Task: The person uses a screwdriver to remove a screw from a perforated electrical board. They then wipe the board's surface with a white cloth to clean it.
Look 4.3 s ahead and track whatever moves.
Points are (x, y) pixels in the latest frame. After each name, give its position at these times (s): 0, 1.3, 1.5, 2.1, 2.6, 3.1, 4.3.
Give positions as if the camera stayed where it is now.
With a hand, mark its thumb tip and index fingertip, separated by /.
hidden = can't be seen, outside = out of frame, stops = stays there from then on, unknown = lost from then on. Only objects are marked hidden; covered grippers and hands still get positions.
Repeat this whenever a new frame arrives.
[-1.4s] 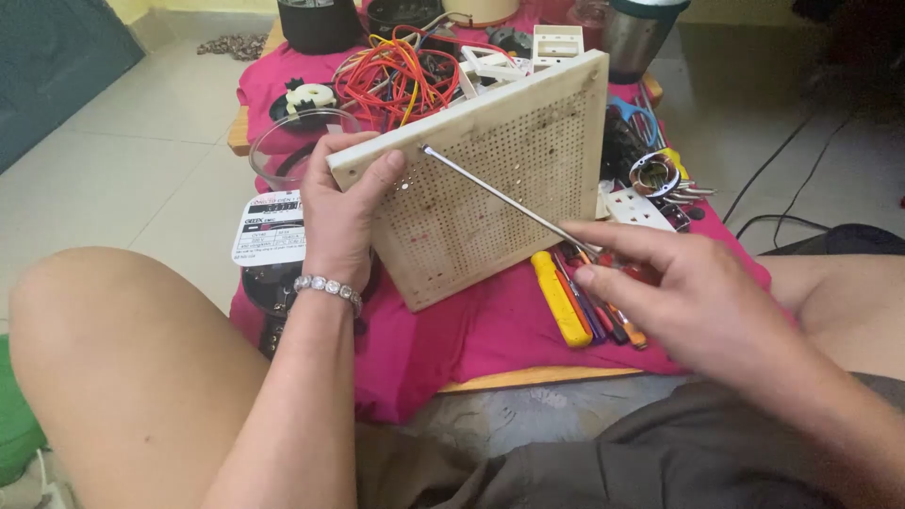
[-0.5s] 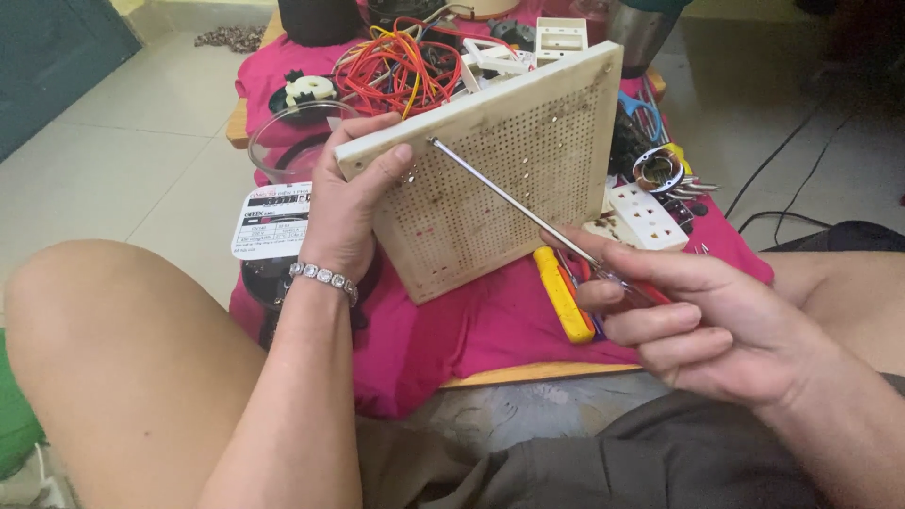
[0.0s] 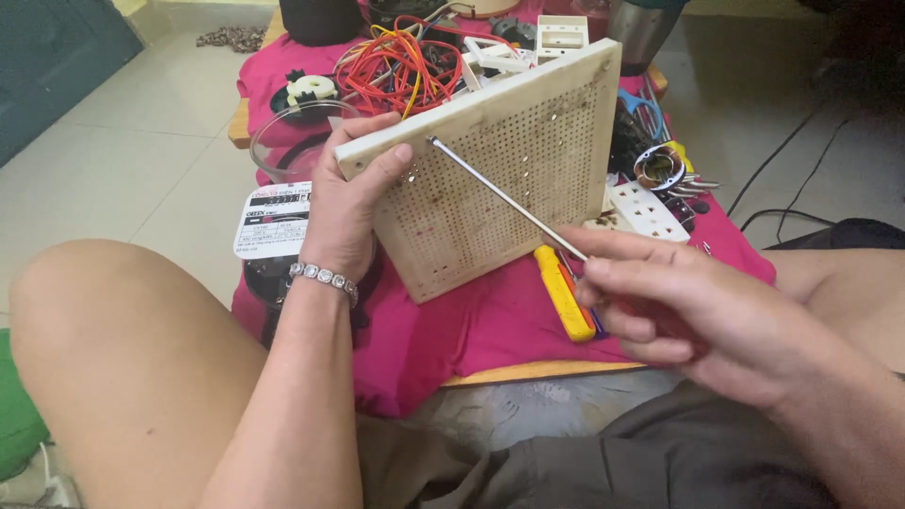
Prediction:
long screwdriver with red handle: (585, 259) (609, 240) (601, 257) (602, 249) (582, 224) (587, 249) (614, 236)
left hand: (407, 157)/(393, 122) (407, 161)/(391, 126) (406, 163)/(391, 129) (406, 159)/(391, 126) (362, 133)/(378, 144) (281, 128)/(391, 118) (409, 166)/(402, 151)
right hand: (599, 275)/(551, 243) (614, 263)/(575, 224) (622, 259)/(558, 234) (623, 258)/(554, 225) (605, 263)/(557, 205) (593, 262)/(541, 221) (640, 241)/(581, 214)

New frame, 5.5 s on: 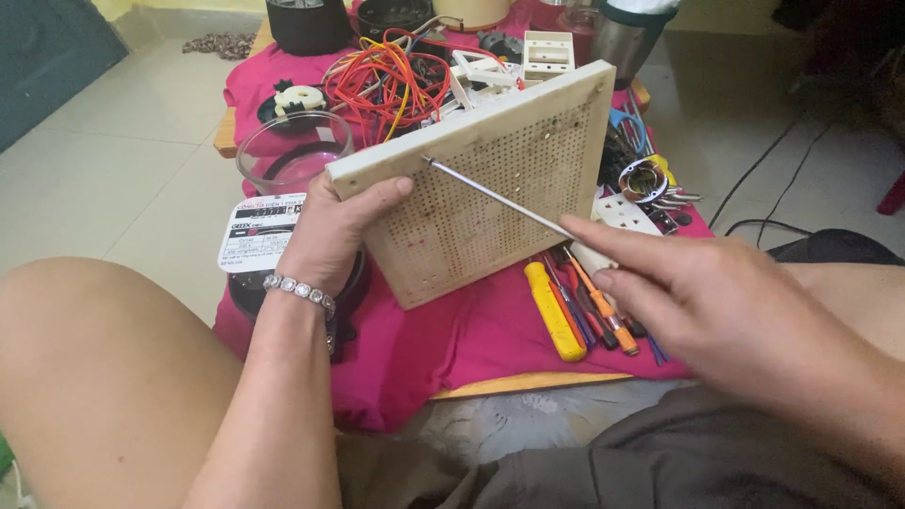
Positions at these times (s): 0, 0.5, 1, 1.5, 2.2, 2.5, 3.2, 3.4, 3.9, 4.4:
long screwdriver with red handle: (585, 245) (590, 283) (608, 270) (588, 239) (601, 247) (600, 284) (591, 275) (581, 239) (593, 272) (602, 288)
right hand: (616, 284)/(574, 229) (617, 279)/(548, 265) (620, 265)/(545, 242) (615, 289)/(567, 218) (611, 281)/(570, 223) (623, 278)/(551, 257) (605, 274)/(535, 257) (608, 276)/(572, 206) (605, 282)/(543, 241) (627, 264)/(558, 262)

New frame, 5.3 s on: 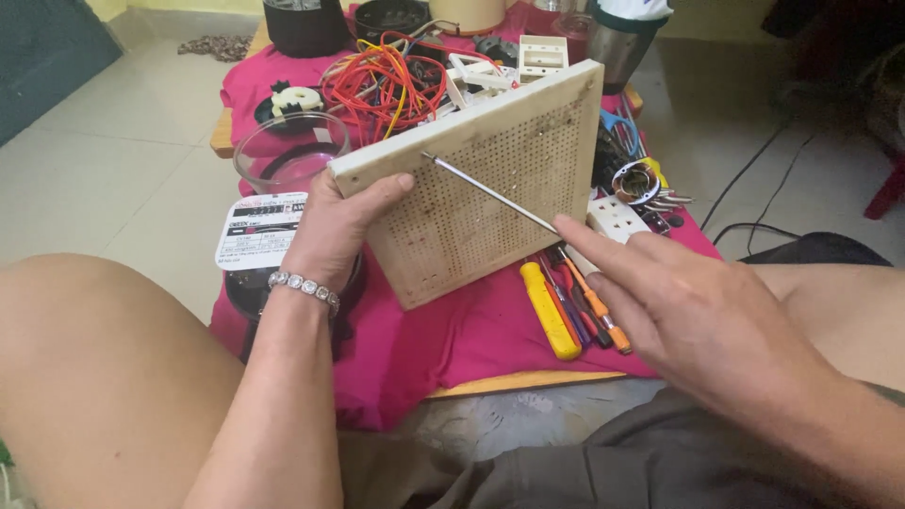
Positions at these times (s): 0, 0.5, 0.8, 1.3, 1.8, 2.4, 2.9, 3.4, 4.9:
long screwdriver with red handle: (577, 243) (591, 269) (586, 256) (593, 230) (582, 248) (488, 157) (483, 161) (485, 152) (487, 160)
small metal screw: (427, 157) (431, 157) (433, 156) (433, 156) (435, 155) (445, 166) (445, 164) (445, 162) (457, 165)
right hand: (602, 293)/(570, 223) (609, 282)/(552, 246) (609, 282)/(572, 230) (624, 272)/(597, 221) (602, 288)/(577, 279) (453, 166)/(450, 193) (449, 170)/(453, 197) (454, 155)/(450, 181) (451, 179)/(456, 187)

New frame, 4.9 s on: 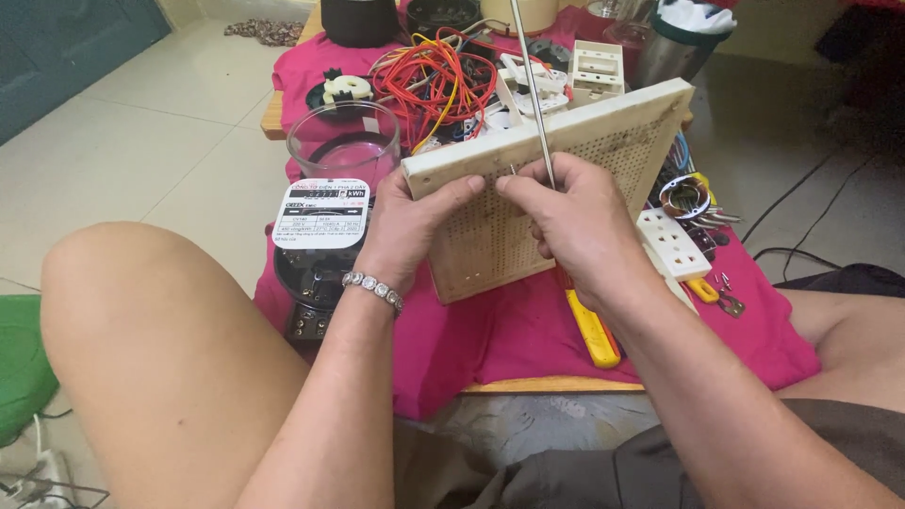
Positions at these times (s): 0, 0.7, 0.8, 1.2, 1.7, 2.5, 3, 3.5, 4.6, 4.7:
white perforated electrical board: (540, 192) (522, 147) (523, 144) (510, 144) (511, 142) (562, 157) (639, 147) (641, 168) (492, 175) (490, 178)
long screwdriver with red handle: (549, 167) (810, 264) (818, 266) (769, 277) (775, 251) (655, 238) (728, 227) (744, 239) (604, 288) (615, 284)
yellow and red screwdriver: (584, 311) (584, 311) (584, 311) (584, 311) (584, 311) (584, 311) (584, 311) (584, 311) (584, 311) (595, 291)
small metal screw: (513, 170) (656, 247) (671, 255) (724, 284) hidden hidden hidden hidden hidden hidden
left hand: (471, 187)/(459, 167) (410, 157)/(412, 142) (399, 153)/(403, 141) (396, 158)/(396, 142) (393, 156)/(404, 145) (435, 185)/(454, 189) (462, 216)/(452, 209) (460, 226)/(451, 211) (381, 186)/(412, 192) (380, 186)/(410, 197)
right hand: (510, 183)/(514, 192) (775, 259)/(774, 261) (779, 267)/(776, 271) (741, 279)/(739, 291) (742, 246)/(736, 250) (607, 233)/(606, 225) (685, 228)/(672, 215) (701, 245)/(683, 230) (573, 317)/(605, 299) (573, 308)/(605, 296)

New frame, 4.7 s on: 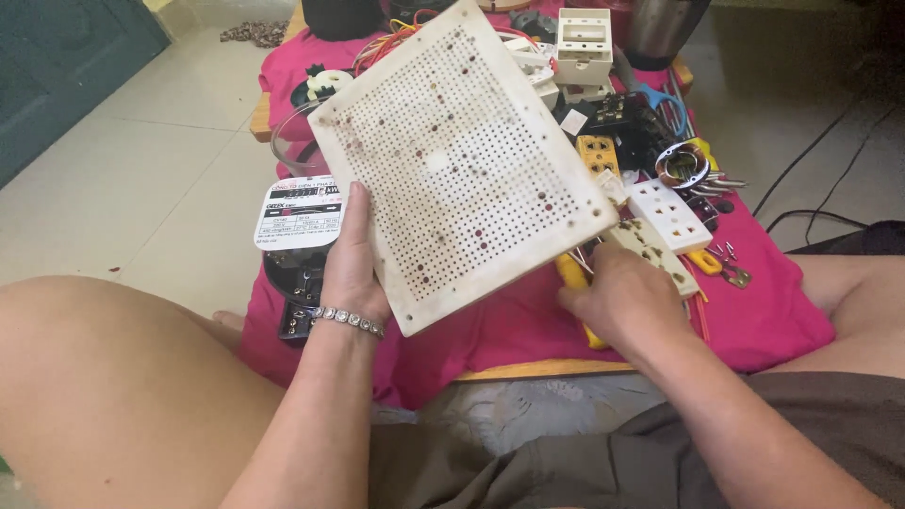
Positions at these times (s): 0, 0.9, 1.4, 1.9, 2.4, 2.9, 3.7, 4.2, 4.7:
white perforated electrical board: (460, 167) (495, 314) (504, 294) stops
long screwdriver with red handle: (604, 266) (717, 218) (706, 226) (723, 225) (795, 234) (794, 243) (723, 213) (713, 222) (726, 221)
yellow and red screwdriver: (573, 276) (670, 249) (653, 251) (663, 234) (725, 245) (732, 270) (673, 235) stops
left hand: (347, 186)/(382, 194) (418, 267)/(436, 276) (426, 268)/(422, 264) (474, 290)/(438, 223) (484, 269)/(454, 219) (491, 270)/(462, 219) (492, 271)/(463, 223) stops
right hand: (559, 293)/(595, 279) (698, 243)/(687, 260) (678, 246)/(668, 261) (677, 238)/(678, 237) (738, 249)/(752, 255) (745, 266)/(761, 279) (681, 236)/(697, 247) (671, 226)/(699, 246) (725, 249)/(722, 218)

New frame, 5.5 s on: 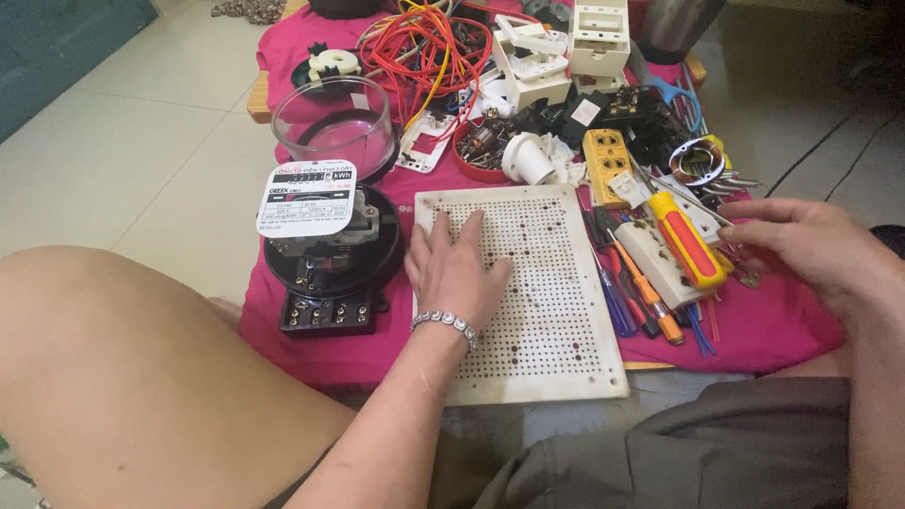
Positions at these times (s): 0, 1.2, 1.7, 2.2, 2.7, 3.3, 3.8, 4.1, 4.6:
long screwdriver with red handle: (731, 226) (757, 260) (757, 265) (730, 262) hidden hidden (711, 241) stops
small off-white plastic piece: (628, 188) (628, 188) (628, 188) (628, 188) (622, 183) (588, 143) (550, 134) hidden hidden
left hand: (503, 266)/(476, 214) (504, 267)/(478, 217) (505, 265)/(478, 217) (503, 265)/(479, 218) (504, 266)/(479, 218) (504, 253)/(477, 212) (494, 237)/(472, 200) stops
right hand: (735, 232)/(728, 217) (775, 267)/(762, 261) (776, 275)/(770, 267) (728, 253)/(746, 246) (617, 199)/(640, 180) (606, 149)/(611, 153) (558, 156)/(557, 151) (522, 172)/(547, 152) (526, 160)/(552, 149)

